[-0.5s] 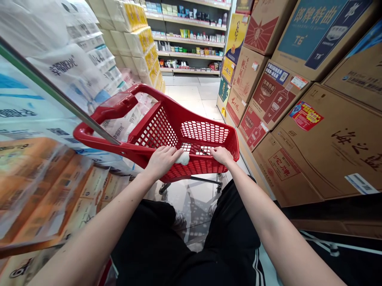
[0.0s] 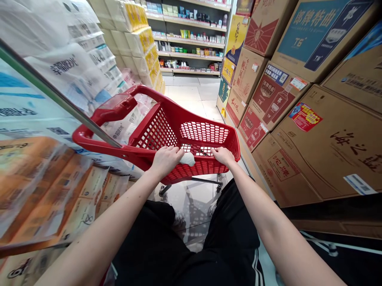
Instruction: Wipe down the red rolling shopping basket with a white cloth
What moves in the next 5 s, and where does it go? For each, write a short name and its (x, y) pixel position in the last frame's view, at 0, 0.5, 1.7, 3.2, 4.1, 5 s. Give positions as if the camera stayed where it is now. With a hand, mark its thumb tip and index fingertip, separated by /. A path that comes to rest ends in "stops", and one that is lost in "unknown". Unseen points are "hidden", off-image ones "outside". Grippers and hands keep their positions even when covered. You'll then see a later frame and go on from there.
white cloth: (187, 159) (188, 159) (191, 158) (198, 160) (199, 159) (197, 154)
left hand: (180, 155)/(180, 156) (182, 155)/(183, 155) (186, 156)/(190, 154) (192, 157)/(196, 156) (195, 156)/(200, 153) (192, 157)/(189, 155)

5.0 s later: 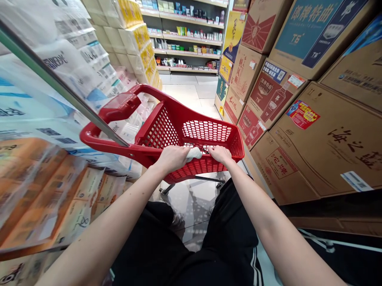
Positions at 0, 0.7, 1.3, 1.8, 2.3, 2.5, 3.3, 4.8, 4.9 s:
white cloth: (194, 153) (195, 157) (194, 158) (192, 158) (195, 156) (196, 156) (189, 151) (188, 155) (185, 155)
left hand: (189, 157)/(186, 155) (188, 157)/(192, 153) (188, 156)/(195, 151) (185, 159)/(196, 151) (190, 153)/(192, 151) (190, 152)/(191, 151) (181, 150)/(181, 151) (182, 154)/(188, 148) (178, 153)/(184, 148)

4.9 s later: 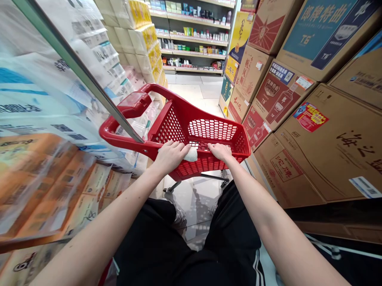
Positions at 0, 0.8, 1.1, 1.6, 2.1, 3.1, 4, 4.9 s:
white cloth: (191, 154) (203, 151) (203, 157) (198, 147) (197, 151) (191, 149) (194, 154) (192, 155)
left hand: (184, 152)/(190, 147) (196, 153)/(195, 152) (197, 155)/(203, 150) (190, 149)/(189, 148) (189, 152)/(190, 151) (184, 150)/(187, 148) (188, 153)/(193, 147) (185, 150)/(186, 150)

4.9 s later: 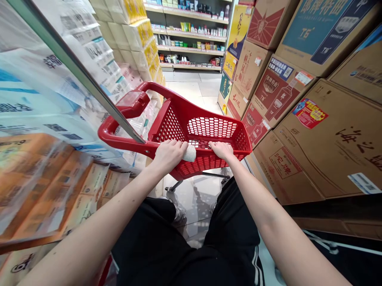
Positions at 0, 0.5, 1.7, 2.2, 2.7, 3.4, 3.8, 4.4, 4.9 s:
white cloth: (189, 153) (191, 153) (195, 154) (200, 155) (197, 155) (186, 155) (187, 153) (181, 151) (182, 146)
left hand: (182, 149)/(183, 149) (184, 149)/(186, 149) (190, 151)/(191, 151) (195, 151)/(197, 150) (192, 152)/(193, 151) (179, 150)/(181, 149) (180, 149)/(182, 149) (174, 147)/(175, 146) (175, 144)/(174, 142)

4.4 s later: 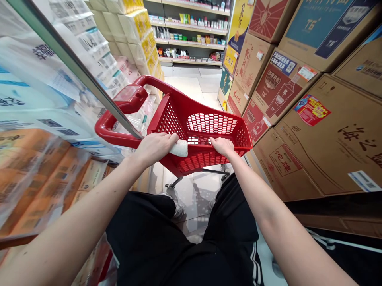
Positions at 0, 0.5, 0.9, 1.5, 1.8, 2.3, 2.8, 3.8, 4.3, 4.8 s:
left hand: (172, 143)/(174, 143) (173, 141)/(172, 139) (169, 144)/(169, 146) (171, 147)/(175, 146) (170, 151)/(178, 146) (170, 145)/(175, 144) (172, 144)/(175, 142) (166, 142)/(175, 140) (176, 142)/(176, 144) (177, 143)/(179, 144)

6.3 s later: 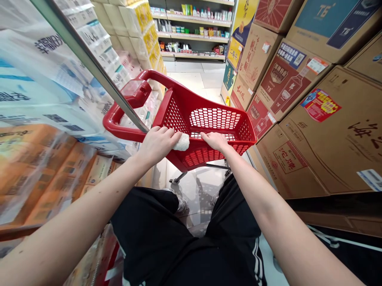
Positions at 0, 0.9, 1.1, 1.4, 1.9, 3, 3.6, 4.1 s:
white cloth: (182, 142) (188, 139) (190, 142) (190, 140) (191, 140) (193, 143) (193, 142) (187, 141)
left hand: (175, 139)/(180, 137) (185, 140)/(181, 140) (185, 145)/(184, 142) (187, 141)/(183, 140) (190, 141)/(184, 140) (186, 141)/(187, 140) (187, 142)/(191, 139) (180, 140)/(181, 140)

